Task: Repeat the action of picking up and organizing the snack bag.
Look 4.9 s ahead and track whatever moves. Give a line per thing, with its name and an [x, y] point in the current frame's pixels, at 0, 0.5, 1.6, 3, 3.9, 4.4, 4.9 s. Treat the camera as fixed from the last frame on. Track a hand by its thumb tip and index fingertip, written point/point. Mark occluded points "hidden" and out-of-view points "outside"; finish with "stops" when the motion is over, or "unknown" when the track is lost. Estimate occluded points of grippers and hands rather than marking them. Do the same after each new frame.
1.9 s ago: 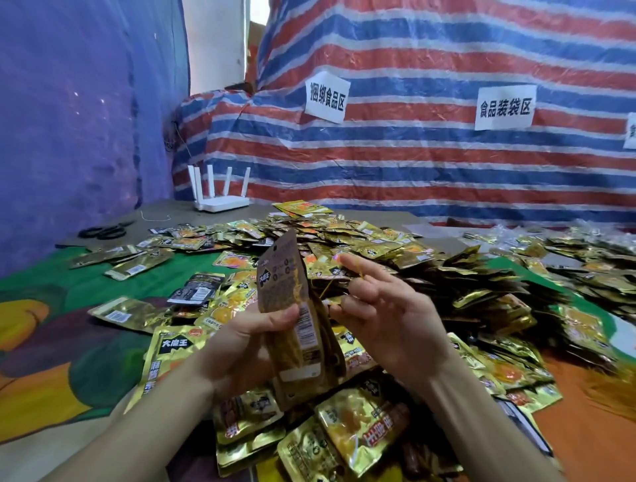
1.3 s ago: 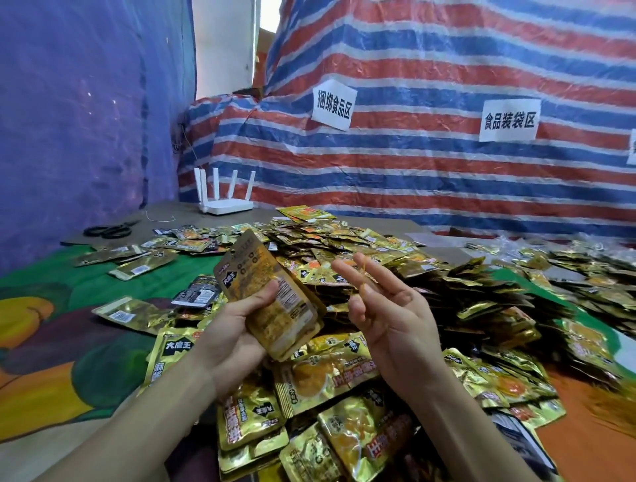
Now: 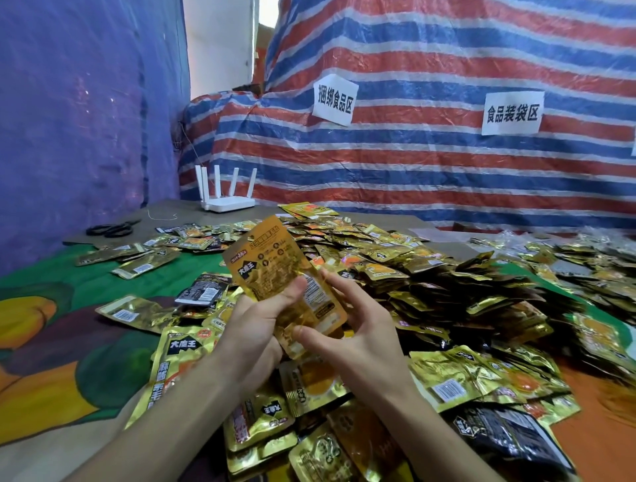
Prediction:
stack of gold snack bags: [285, 286] [278, 283] [339, 340] hidden hidden [393, 340] [393, 340]
stack of gold and orange snack bags: hidden hidden hidden hidden [258, 230] [309, 219] [295, 271]
left hand: [303, 280]/[298, 279] [291, 267]/[311, 274] [272, 279]/[286, 278] [289, 261]/[262, 252] [235, 221]/[237, 210] [201, 211]/[208, 214] [221, 250]/[243, 265]
right hand: [295, 335]/[316, 270] [283, 348]/[310, 281] [389, 347]/[365, 333] [302, 271]/[322, 270] [315, 224]/[310, 228] [322, 199]/[324, 200] [337, 232]/[326, 244]

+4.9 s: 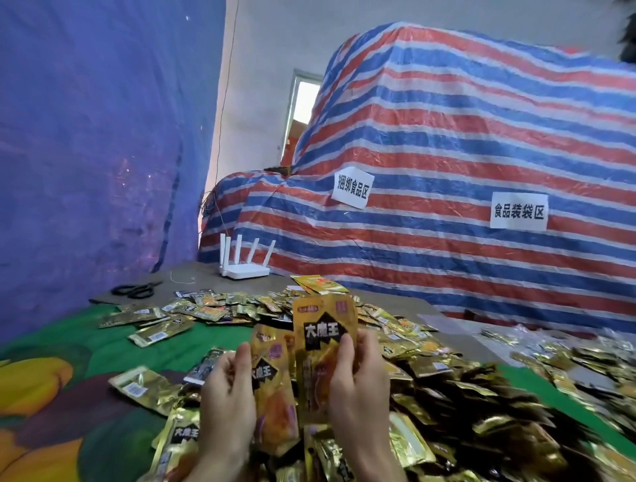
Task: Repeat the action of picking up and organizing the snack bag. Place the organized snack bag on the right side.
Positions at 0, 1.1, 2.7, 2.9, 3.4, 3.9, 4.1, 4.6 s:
stack of gold and orange snack bags: [303, 368] [291, 382] [329, 410] [320, 388] [282, 371] [290, 390] [288, 395] [297, 404]
yellow rubber band: hidden hidden hidden hidden hidden hidden [334, 384] [354, 365]
left hand: [240, 341]/[255, 353] [289, 391]/[303, 368] [332, 436]/[322, 401] [328, 425]/[319, 392] [290, 373]/[283, 356] [298, 389]/[298, 369] [294, 394]/[303, 374] [300, 403]/[318, 390]
right hand: [344, 335]/[334, 345] [286, 402]/[292, 351] outside outside [336, 359]/[334, 365] [317, 376]/[312, 386] [327, 381]/[324, 391] [344, 372]/[333, 335]

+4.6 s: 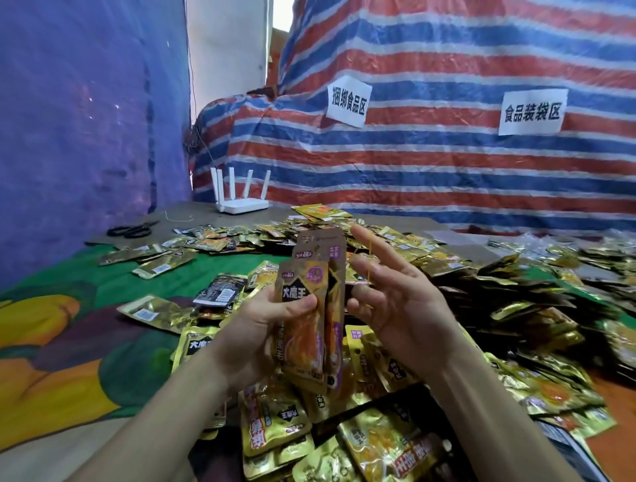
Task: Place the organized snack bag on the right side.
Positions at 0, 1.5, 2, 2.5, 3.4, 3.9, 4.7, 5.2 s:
stack of gold and orange snack bags: [311, 306] [338, 332] [335, 326] [334, 328] [310, 308] [348, 330] [366, 320] [366, 320]
yellow rubber band: [369, 260] hidden [331, 311] [324, 308] hidden hidden hidden hidden
left hand: [314, 304]/[331, 292] [325, 359]/[339, 337] [346, 363]/[336, 318] [342, 355]/[333, 335] [317, 299]/[293, 281] [355, 293]/[345, 302] [198, 268]/[187, 239] [197, 250]/[209, 247]
right hand: [359, 269]/[343, 233] [323, 358]/[304, 298] [323, 357]/[317, 306] [320, 342]/[316, 316] [400, 255]/[404, 249] [387, 269]/[391, 262] [306, 254]/[304, 232] [307, 253]/[311, 230]

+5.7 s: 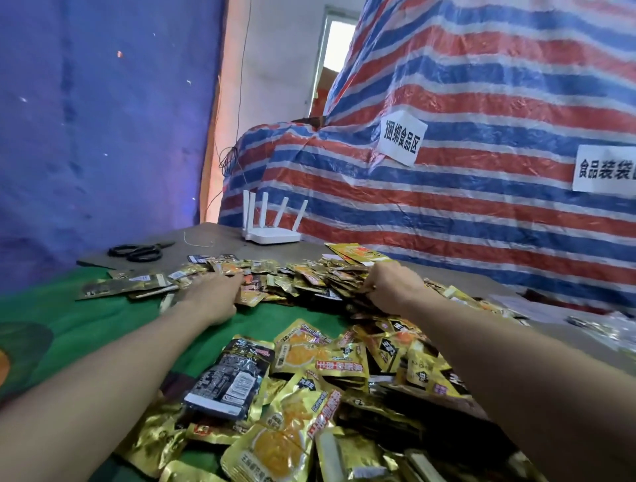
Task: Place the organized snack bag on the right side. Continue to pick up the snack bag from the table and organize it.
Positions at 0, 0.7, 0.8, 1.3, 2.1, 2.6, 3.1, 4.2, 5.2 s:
stack of gold snack bags: hidden [392, 294] [405, 291] [458, 474] outside outside outside outside outside
left hand: [224, 303]/[237, 290] [226, 242]/[225, 223] [232, 252]/[230, 223] [272, 391]/[265, 338] outside/[383, 420] outside outside outside outside
right hand: [377, 289]/[370, 293] [410, 258]/[401, 248] [428, 257]/[425, 241] [503, 398]/[491, 359] outside/[427, 469] outside/[592, 340] outside unknown

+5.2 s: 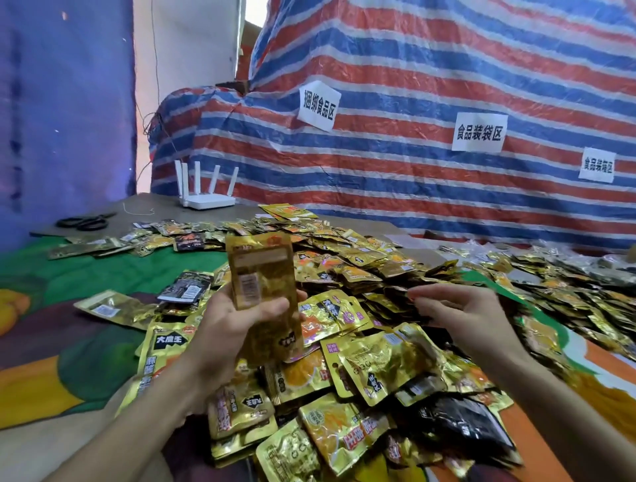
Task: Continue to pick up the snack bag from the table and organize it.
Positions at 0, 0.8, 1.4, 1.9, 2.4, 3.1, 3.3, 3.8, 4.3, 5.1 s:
stack of gold snack bags: [264, 296] [259, 304] [267, 311] [225, 284] [258, 289] [273, 294] [274, 296] [280, 299] [388, 329] [368, 308]
yellow rubber band: hidden hidden [328, 267] [286, 286] [285, 288] hidden hidden hidden hidden hidden
left hand: [286, 302]/[291, 286] [282, 307]/[286, 296] [284, 318]/[298, 306] [236, 272]/[256, 270] [280, 302]/[289, 289] [267, 291]/[258, 279] [266, 290]/[262, 283] [276, 282]/[277, 283] [258, 277]/[275, 297] [267, 260]/[265, 264]
right hand: [415, 300]/[405, 295] [303, 291]/[299, 286] [325, 284]/[314, 246] [264, 326]/[282, 267] [269, 323]/[275, 276] [262, 330]/[288, 274] [257, 333]/[291, 257] [281, 334]/[285, 270] [391, 350]/[387, 317] [314, 244]/[318, 242]

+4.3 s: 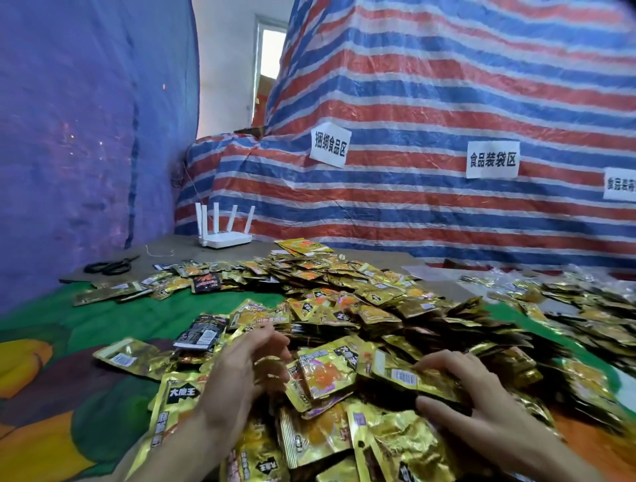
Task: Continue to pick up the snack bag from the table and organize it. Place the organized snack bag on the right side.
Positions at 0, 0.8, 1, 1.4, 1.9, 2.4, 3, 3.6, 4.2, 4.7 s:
stack of gold snack bags: [412, 380] [388, 356] stops
bunch of gold and orange snack bags: hidden hidden hidden hidden [303, 303] [283, 284] [248, 256] [303, 295] [287, 336] [268, 313]
left hand: [272, 326]/[290, 345] [283, 300]/[281, 304] [293, 301]/[281, 310] [315, 301]/[299, 298] [292, 307]/[283, 303] [262, 280]/[263, 278] [227, 264]/[217, 256] [223, 316]/[224, 311] [253, 342]/[265, 314] [265, 334]/[231, 279]
right hand: [418, 406]/[410, 365] [330, 282]/[334, 279] [323, 294]/[335, 294] [321, 304]/[337, 301] [315, 302]/[322, 302] [306, 290]/[315, 291] [323, 247]/[321, 256] [330, 235]/[335, 243] [312, 280]/[328, 278] [279, 293]/[276, 288]

